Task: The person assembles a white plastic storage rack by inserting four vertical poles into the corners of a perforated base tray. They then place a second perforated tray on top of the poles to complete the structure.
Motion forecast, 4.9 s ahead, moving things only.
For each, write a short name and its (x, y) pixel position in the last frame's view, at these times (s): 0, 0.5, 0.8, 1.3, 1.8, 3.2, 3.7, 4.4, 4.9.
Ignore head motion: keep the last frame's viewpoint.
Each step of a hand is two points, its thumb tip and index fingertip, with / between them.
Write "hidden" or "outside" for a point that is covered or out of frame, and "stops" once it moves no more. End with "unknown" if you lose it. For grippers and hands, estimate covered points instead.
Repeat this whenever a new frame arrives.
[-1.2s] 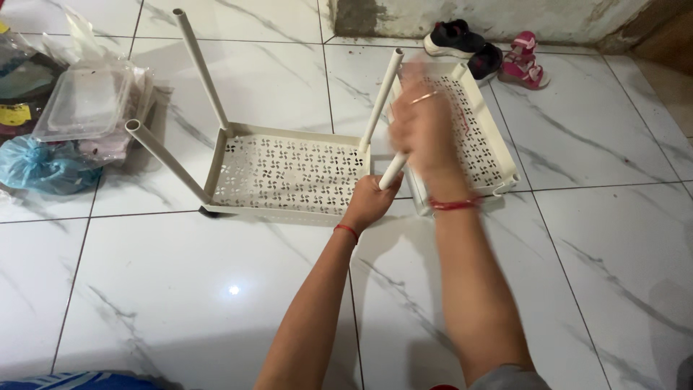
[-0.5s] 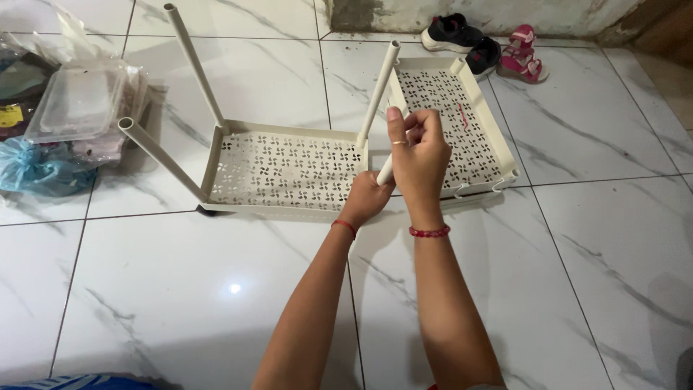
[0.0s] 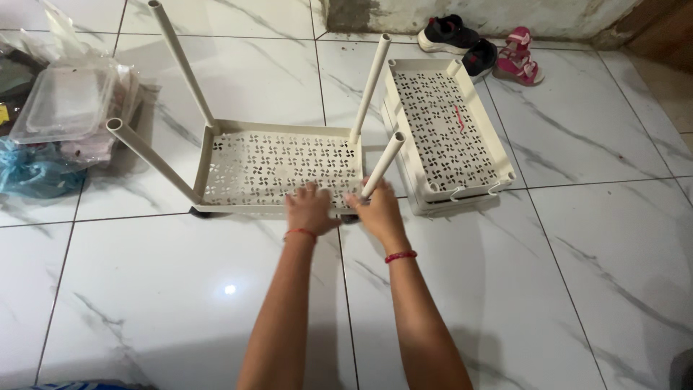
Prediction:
white perforated tray with red string: (446, 128) (446, 128) (446, 128) (446, 128) (446, 128) (472, 123) (475, 124) (488, 125) (504, 115)
left hand: (342, 224)/(326, 195) (322, 212)/(309, 208) (318, 204)/(312, 204) (358, 200)/(347, 208) (398, 219)/(395, 219) (432, 181)/(417, 180) (443, 175)/(426, 176) (454, 182)/(435, 181) (483, 177)/(465, 187)
right hand: (349, 195)/(366, 183) (355, 203)/(364, 199) (386, 185)/(390, 179) (406, 174)/(412, 170) (415, 188)/(430, 176) (445, 185)/(456, 177) (471, 189)/(469, 193) (467, 186)/(465, 184) (499, 177)/(501, 170)

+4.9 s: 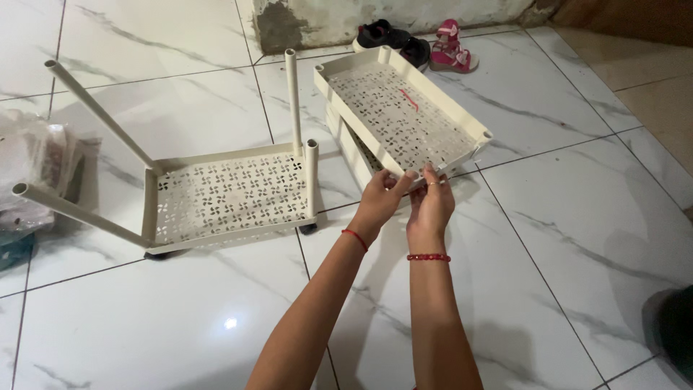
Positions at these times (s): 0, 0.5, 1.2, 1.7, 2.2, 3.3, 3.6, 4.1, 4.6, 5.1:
white perforated tray with red string: (401, 115) (417, 80) (362, 46) (282, 49) (217, 73) (139, 113) (143, 111) (150, 116) (156, 113) (133, 112)
left hand: (414, 173)/(403, 185) (420, 150)/(399, 139) (330, 95)/(313, 83) (256, 91)/(259, 82) (196, 110)/(204, 112) (140, 155)/(143, 163) (143, 153)/(148, 160) (153, 156)/(157, 164) (131, 173)/(75, 197) (227, 166)/(220, 135)
right hand: (429, 170)/(432, 163) (455, 156)/(447, 148) (428, 136)/(420, 132) (394, 132)/(386, 124) (355, 123)/(346, 116) (287, 108)/(283, 98) (289, 108)/(281, 92) (295, 110)/(289, 98) (295, 104)/(285, 98) (299, 102)/(290, 98)

